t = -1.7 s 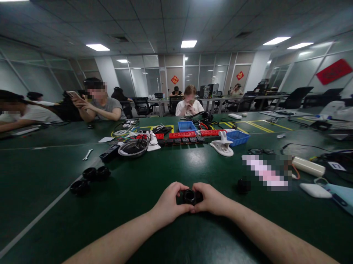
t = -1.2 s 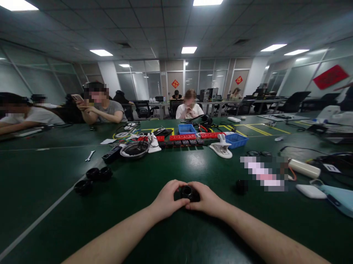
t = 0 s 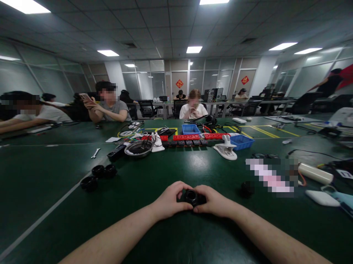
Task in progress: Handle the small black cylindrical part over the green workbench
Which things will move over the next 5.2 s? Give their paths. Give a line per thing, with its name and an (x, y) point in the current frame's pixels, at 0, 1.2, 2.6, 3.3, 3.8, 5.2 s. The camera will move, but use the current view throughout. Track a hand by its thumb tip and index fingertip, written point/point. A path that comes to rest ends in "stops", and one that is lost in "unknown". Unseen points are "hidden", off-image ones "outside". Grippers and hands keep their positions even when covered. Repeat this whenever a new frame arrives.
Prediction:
right hand: (196, 212)/(191, 200) (189, 205)/(194, 195) (194, 212)/(194, 199) (189, 209)/(188, 196) (194, 208)/(191, 197) (195, 216)/(190, 200)

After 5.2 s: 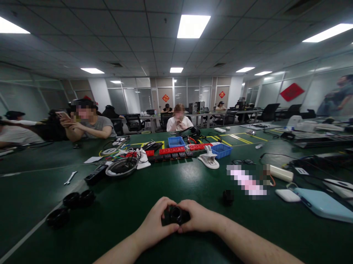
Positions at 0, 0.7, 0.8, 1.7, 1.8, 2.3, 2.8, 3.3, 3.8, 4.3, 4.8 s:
right hand: (180, 234)/(175, 218) (174, 226)/(180, 213) (172, 225)/(180, 212) (181, 236)/(175, 220) (182, 236)/(176, 220) (183, 234)/(181, 220) (176, 228)/(174, 213) (182, 230)/(177, 219) (182, 228)/(176, 219) (177, 223)/(182, 215) (181, 234)/(176, 219)

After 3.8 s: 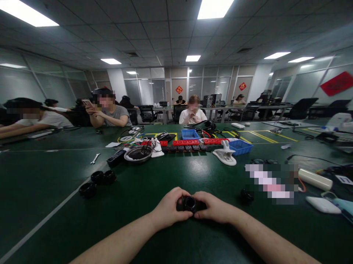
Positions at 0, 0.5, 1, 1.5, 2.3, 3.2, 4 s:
right hand: (196, 218)/(191, 208) (191, 213)/(196, 205) (195, 224)/(190, 209) (195, 224)/(192, 210) (188, 220)/(195, 206) (197, 222)/(191, 211) (191, 218)/(194, 206)

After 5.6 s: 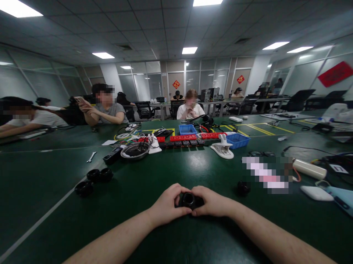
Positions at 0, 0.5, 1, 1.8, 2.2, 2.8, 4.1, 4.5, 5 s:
left hand: (191, 212)/(192, 194) (192, 211)/(190, 196) (191, 207)/(189, 193) (191, 211)/(191, 196) (191, 211)/(190, 196) (189, 206)/(188, 193) (191, 210)/(189, 196) (189, 202)/(186, 192) (193, 212)/(192, 197)
right hand: (193, 216)/(190, 204) (191, 217)/(192, 202) (186, 213)/(185, 195) (193, 215)/(188, 204) (194, 215)/(190, 204) (187, 216)/(184, 194) (190, 217)/(190, 201) (184, 208)/(188, 195) (192, 218)/(190, 205)

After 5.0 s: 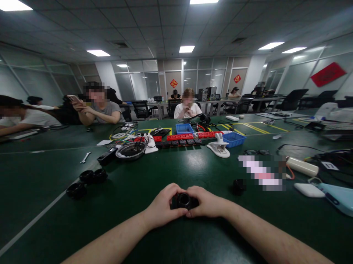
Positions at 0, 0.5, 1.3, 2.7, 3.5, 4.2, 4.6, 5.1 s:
small black cylindrical part: (184, 201) (184, 201) (182, 195) (184, 201) (182, 196) (182, 197) (183, 196) (181, 194)
left hand: (188, 212)/(187, 197) (187, 212)/(188, 195) (186, 204)/(181, 193) (186, 213)/(187, 196) (184, 207)/(183, 192) (186, 210)/(184, 192) (187, 209)/(181, 192) (185, 205)/(180, 191)
right hand: (187, 218)/(185, 205) (189, 217)/(183, 204) (180, 208)/(187, 197) (190, 215)/(186, 204) (186, 211)/(182, 199) (186, 209)/(182, 200) (185, 209)/(184, 199) (181, 206)/(180, 195)

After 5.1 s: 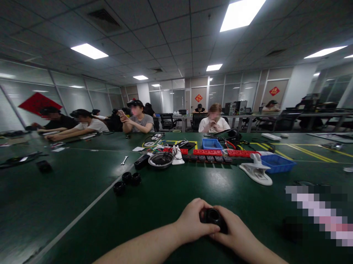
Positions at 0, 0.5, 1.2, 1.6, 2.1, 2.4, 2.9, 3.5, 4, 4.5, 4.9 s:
small black cylindrical part: (213, 218) (216, 224) (216, 226) (216, 225) (216, 225) (215, 221) (215, 223) (215, 223) (214, 218) (216, 224) (216, 225)
left hand: (219, 233)/(212, 213) (221, 243)/(216, 219) (224, 250)/(218, 207) (221, 243)/(220, 216) (221, 243)/(219, 220) (220, 236)/(214, 216) (219, 238)/(216, 218) (221, 242)/(218, 218) (219, 232)/(213, 213) (221, 242)/(219, 219) (221, 243)/(219, 219)
right hand: (213, 232)/(211, 218) (222, 245)/(215, 227) (220, 243)/(212, 225) (223, 243)/(215, 226) (224, 245)/(216, 227) (216, 237)/(218, 226) (221, 242)/(214, 225) (221, 242)/(214, 225) (216, 230)/(218, 222) (221, 244)/(216, 227) (221, 244)/(216, 228)

